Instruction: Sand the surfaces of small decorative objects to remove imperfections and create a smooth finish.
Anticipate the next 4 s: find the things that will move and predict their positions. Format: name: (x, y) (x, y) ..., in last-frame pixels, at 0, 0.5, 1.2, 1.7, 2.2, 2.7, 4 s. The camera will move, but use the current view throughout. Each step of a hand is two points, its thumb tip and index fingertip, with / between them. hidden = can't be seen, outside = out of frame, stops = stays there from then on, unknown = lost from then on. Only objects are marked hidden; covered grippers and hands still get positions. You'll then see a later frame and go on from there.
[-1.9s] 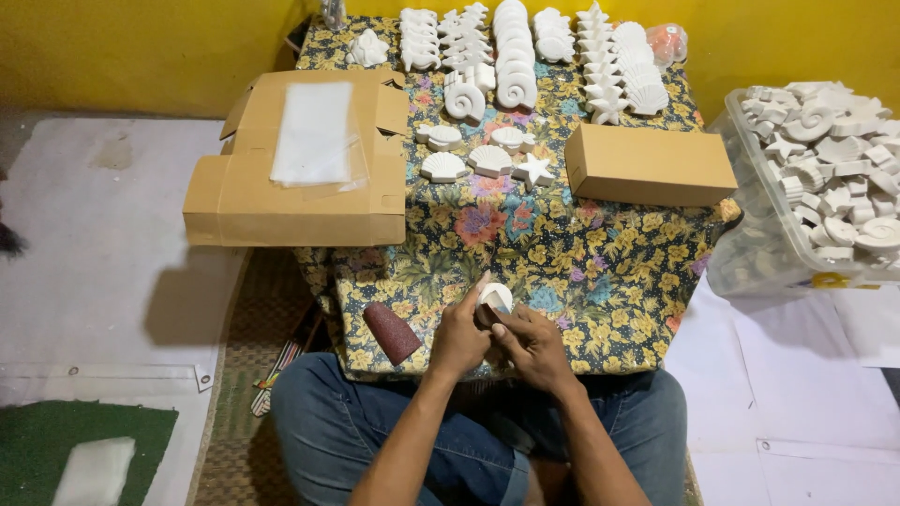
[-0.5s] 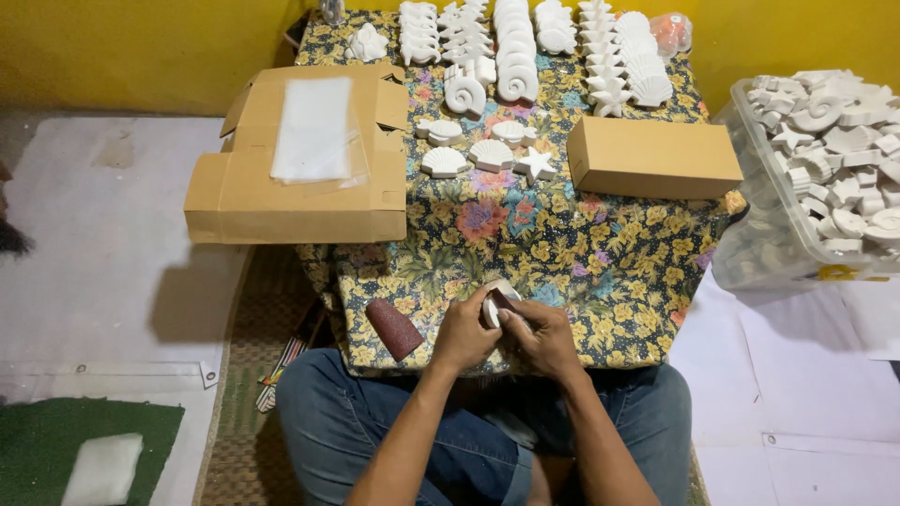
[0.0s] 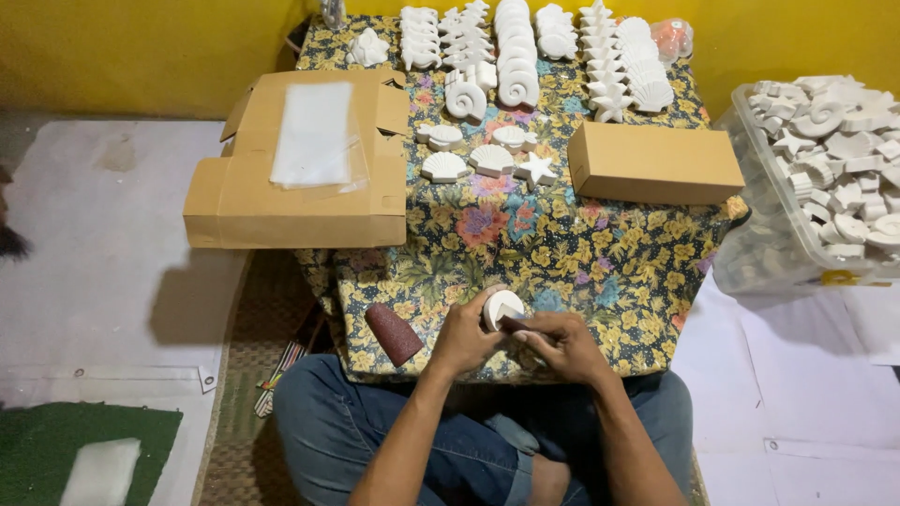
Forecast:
small folded sandpaper piece: (512, 323) (522, 298) (508, 315) (514, 305) (515, 303) (514, 301) (508, 300)
left hand: (513, 330)/(505, 290) (505, 326)/(489, 275) (510, 330)/(488, 273) (514, 339)/(493, 282) stops
right hand: (521, 334)/(514, 325) (526, 314)/(522, 298) (515, 327)/(510, 320) (521, 316)/(514, 308) (520, 320)/(516, 310) (520, 317)/(513, 308) (510, 318)/(509, 308)

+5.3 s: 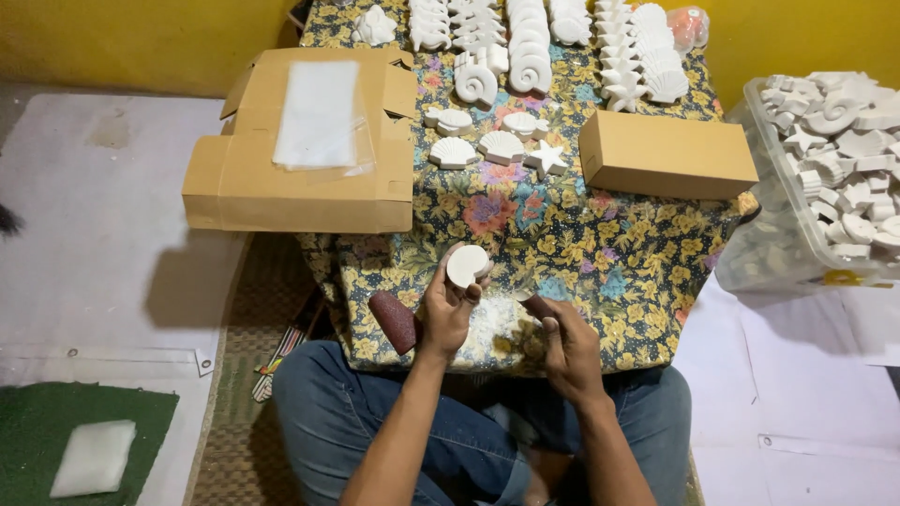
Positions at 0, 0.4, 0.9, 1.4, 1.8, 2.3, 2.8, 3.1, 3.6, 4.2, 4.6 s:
white plaster spiral shell: (467, 266) (462, 262) (461, 261) (460, 262) (460, 260) (462, 261) (491, 277) (497, 280) (513, 294) (511, 291) (506, 287)
small folded sandpaper piece: (536, 305) (493, 348) (476, 360) (488, 347) (478, 353) (499, 327) (544, 273) (539, 279) (563, 287) (554, 281) (526, 289)
left hand: (477, 284)/(459, 245) (474, 281)/(456, 244) (467, 279)/(457, 242) (467, 279)/(457, 244) (465, 275)/(455, 242) (474, 275)/(456, 241) (509, 305)/(485, 252) (511, 307)/(490, 255) (526, 330)/(509, 272) (527, 326)/(506, 269) (524, 321)/(503, 264)
right hand: (552, 314)/(536, 296) (508, 359)/(500, 348) (494, 364)/(482, 351) (505, 352)/(484, 324) (488, 354)/(487, 353) (512, 332)/(505, 330) (555, 286)/(555, 256) (548, 289)/(542, 268) (571, 290)/(563, 276) (551, 292)/(548, 278) (527, 301)/(521, 278)

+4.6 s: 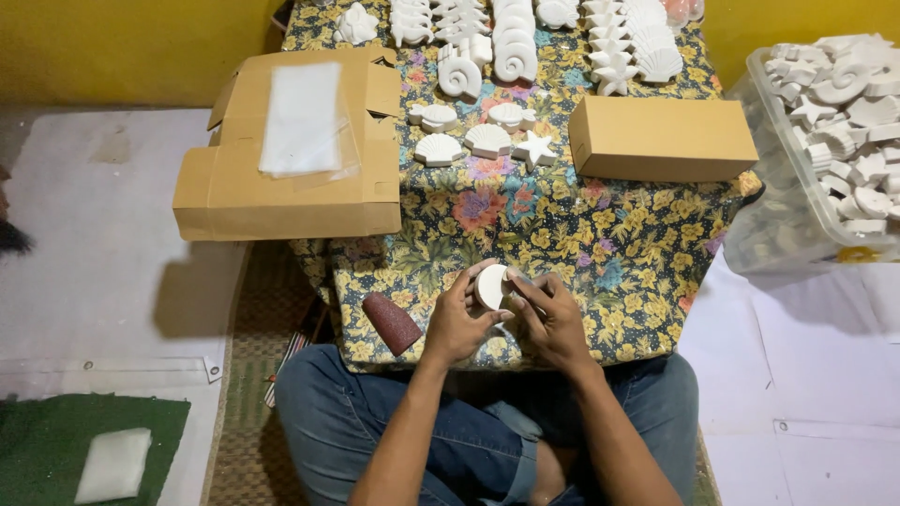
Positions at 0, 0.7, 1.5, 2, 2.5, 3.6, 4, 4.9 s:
right hand: (518, 297)/(510, 275) (521, 297)/(509, 276) (511, 307)/(496, 295) (514, 299)/(501, 280) (526, 297)/(511, 282) (506, 317)/(496, 305) (531, 294)/(519, 278) (524, 297)/(516, 274)

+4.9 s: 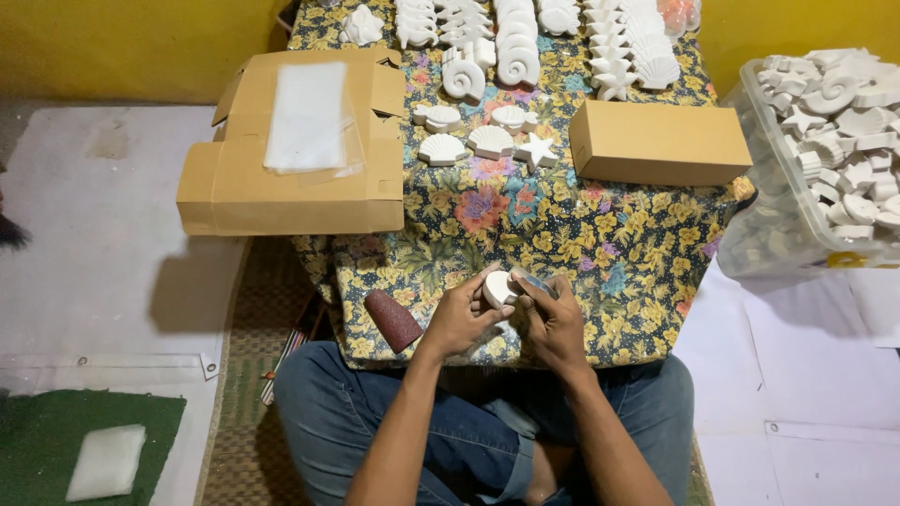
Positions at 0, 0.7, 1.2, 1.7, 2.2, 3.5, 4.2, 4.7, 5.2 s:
left hand: (509, 313)/(496, 262) (511, 302)/(497, 279) (483, 286)/(504, 295) (493, 290)/(509, 294) (492, 289)/(508, 287) (501, 316)/(502, 280) (504, 318)/(504, 276) (503, 309)/(505, 274) (512, 324)/(506, 268)
right hand: (525, 296)/(518, 273) (533, 289)/(529, 266) (519, 306)/(529, 266) (518, 309)/(527, 269) (516, 304)/(525, 267) (524, 300)/(535, 264) stops

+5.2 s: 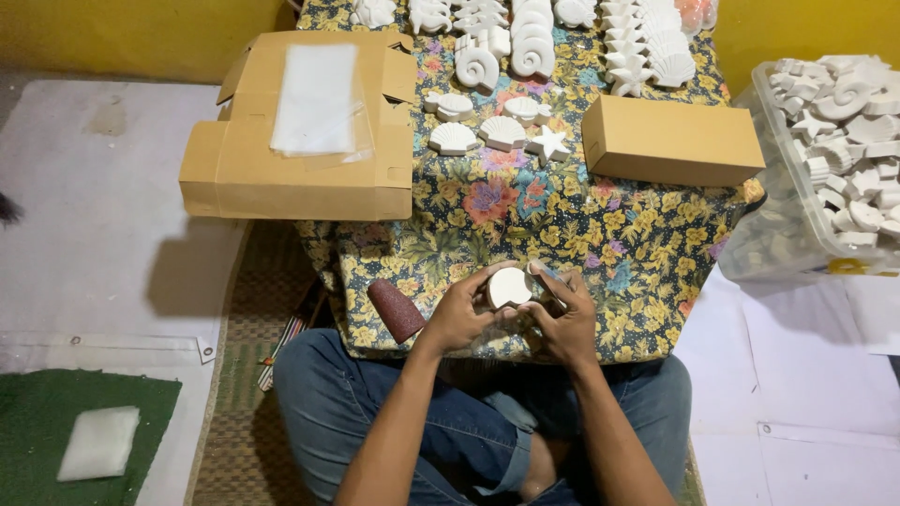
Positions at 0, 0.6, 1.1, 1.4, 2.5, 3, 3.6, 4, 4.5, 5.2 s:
small folded sandpaper piece: (547, 275) (533, 284) (525, 290) (526, 280) (526, 272) (525, 281) (520, 288) (524, 276) stops
left hand: (518, 318)/(514, 261) (510, 308)/(504, 258) (503, 309)/(509, 261) (519, 302)/(507, 262) (512, 294)/(510, 259) (496, 290)/(490, 253) (499, 288)/(497, 252) (512, 299)/(510, 264) stops
right hand: (521, 301)/(540, 263) (529, 300)/(521, 282) (523, 302)/(513, 290) (530, 293)/(514, 278) (525, 288)/(514, 269) (525, 296)/(512, 278) (527, 298)/(511, 289) (520, 297)/(514, 278) stops

